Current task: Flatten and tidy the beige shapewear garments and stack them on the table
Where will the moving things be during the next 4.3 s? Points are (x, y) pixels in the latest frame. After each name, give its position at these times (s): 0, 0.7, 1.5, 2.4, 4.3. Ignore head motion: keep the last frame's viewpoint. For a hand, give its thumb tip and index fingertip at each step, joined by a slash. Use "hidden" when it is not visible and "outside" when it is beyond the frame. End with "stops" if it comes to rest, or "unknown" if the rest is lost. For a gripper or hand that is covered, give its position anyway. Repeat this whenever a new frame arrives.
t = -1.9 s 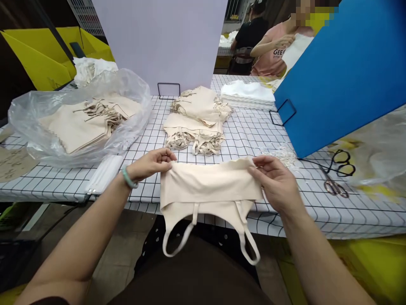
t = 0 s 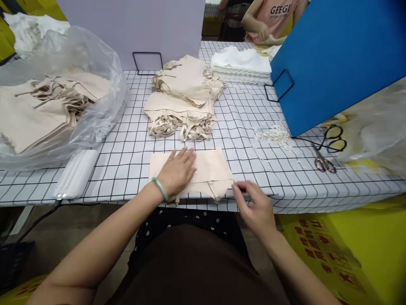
beige shapewear camisole: (193, 173) (189, 173) (187, 173) (190, 172) (181, 200)
beige shapewear camisole: (180, 109) (180, 109) (180, 109) (180, 109) (220, 149)
left hand: (195, 169)/(196, 154) (215, 171)/(219, 157) (170, 165)/(174, 153) (173, 182)/(176, 184) (140, 154)/(134, 140)
right hand: (232, 187)/(229, 186) (225, 218)/(220, 217) (202, 168)/(203, 156) (178, 188)/(183, 192) unknown

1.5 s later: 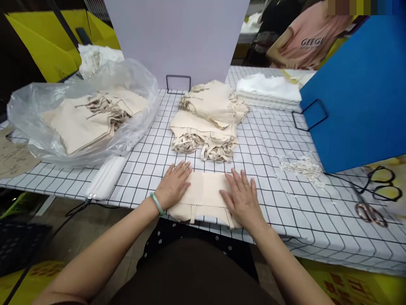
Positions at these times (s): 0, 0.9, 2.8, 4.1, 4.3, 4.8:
beige shapewear camisole: (204, 194) (209, 195) (210, 235) hidden hidden hidden
beige shapewear camisole: (204, 130) (204, 130) (253, 191) (207, 196) (208, 195) (204, 194)
left hand: (189, 184)/(194, 172) (191, 202)/(194, 206) (178, 182)/(173, 167) (192, 189)/(194, 173) (193, 191)/(191, 172) (237, 209)/(240, 191)
right hand: (221, 193)/(223, 180) (196, 211)/(200, 215) unknown

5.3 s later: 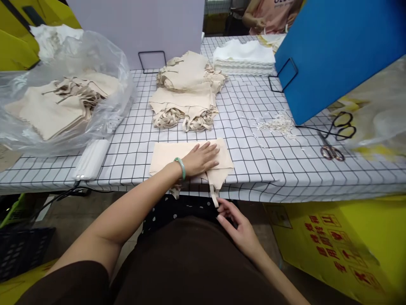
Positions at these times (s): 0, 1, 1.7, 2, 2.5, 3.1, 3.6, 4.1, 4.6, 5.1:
beige shapewear camisole: (185, 104) (181, 107) (185, 87) (193, 55) (205, 159) (189, 164) (190, 163) (192, 162) (186, 164) (191, 164)
left hand: (215, 160)/(219, 147) (154, 99)/(153, 94) (181, 85)/(181, 85) (159, 84)/(159, 80) (156, 149)/(154, 145) (157, 151)/(155, 152) (156, 149)/(156, 152) (179, 160)/(177, 145) (149, 155)/(148, 159) (157, 159)/(154, 159)
right hand: (222, 216)/(218, 204) (204, 91)/(204, 95) (193, 60)/(192, 63) outside (254, 120)/(252, 123) (220, 149)/(222, 143) (223, 147)/(223, 142) (205, 154)/(207, 140) (184, 157)/(182, 149) (168, 156)/(166, 158)

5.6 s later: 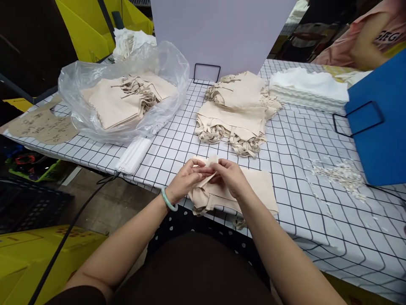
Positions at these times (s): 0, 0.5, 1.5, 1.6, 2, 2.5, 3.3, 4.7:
beige shapewear camisole: (232, 186) (246, 189) (231, 188) (231, 187) stops
beige shapewear camisole: (231, 124) (231, 124) (231, 124) (231, 124) (231, 124) (231, 124) (233, 118) (334, 82)
left hand: (205, 175)/(204, 167) (219, 209)/(222, 213) (196, 191)/(196, 182) (191, 184)/(190, 176) (194, 168)/(191, 152) (213, 175)/(218, 161) (223, 126)/(223, 120) (228, 91)/(227, 87)
right hand: (208, 161)/(213, 168) (261, 165)/(262, 165) (211, 172)/(205, 164) (208, 177)/(204, 165) (202, 178)/(202, 161) (238, 178)/(239, 163) (257, 143)/(252, 141) outside

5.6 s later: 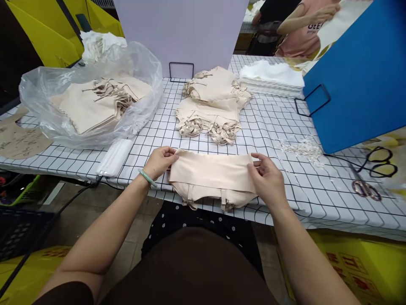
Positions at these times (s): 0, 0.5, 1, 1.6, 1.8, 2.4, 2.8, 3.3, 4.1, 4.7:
left hand: (182, 157)/(178, 155) (181, 155)/(178, 155) (196, 168)/(196, 153) (186, 176)/(189, 178) (185, 181)/(191, 179) (187, 176)/(190, 178) (190, 176)/(190, 179) (188, 176)/(191, 179) (198, 175)/(207, 165) (204, 169)/(207, 154)
right hand: (248, 163)/(249, 154) (245, 162)/(246, 154) (226, 165)/(228, 153) (187, 185)/(194, 188) (196, 184)/(196, 188) (196, 177)/(191, 179) (196, 178)/(192, 176) (197, 181)/(192, 181) (232, 182)/(226, 172) (227, 166)/(226, 153)

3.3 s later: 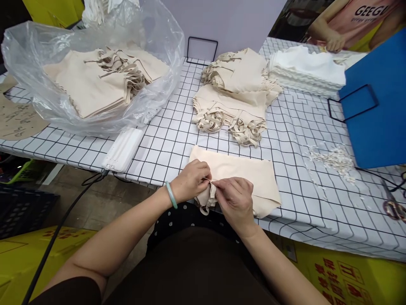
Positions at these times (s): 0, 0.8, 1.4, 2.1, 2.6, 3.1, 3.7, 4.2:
beige shapewear camisole: (235, 180) (229, 178) (223, 181) (223, 177) stops
beige shapewear camisole: (230, 108) (230, 108) (230, 108) (225, 112) (230, 112) (245, 95) (357, 59) hidden
left hand: (207, 179)/(210, 183) (220, 180)/(230, 169) (227, 174)/(231, 156) (205, 91)/(200, 85) (219, 92)/(220, 92) (243, 82)/(253, 69) (268, 73)/(278, 57) (295, 181)/(270, 167)
right hand: (219, 186)/(213, 186) (258, 191)/(251, 179) (251, 171)/(252, 156) (257, 95)/(258, 101) (256, 99)/(257, 98) (267, 67)/(269, 65) unknown

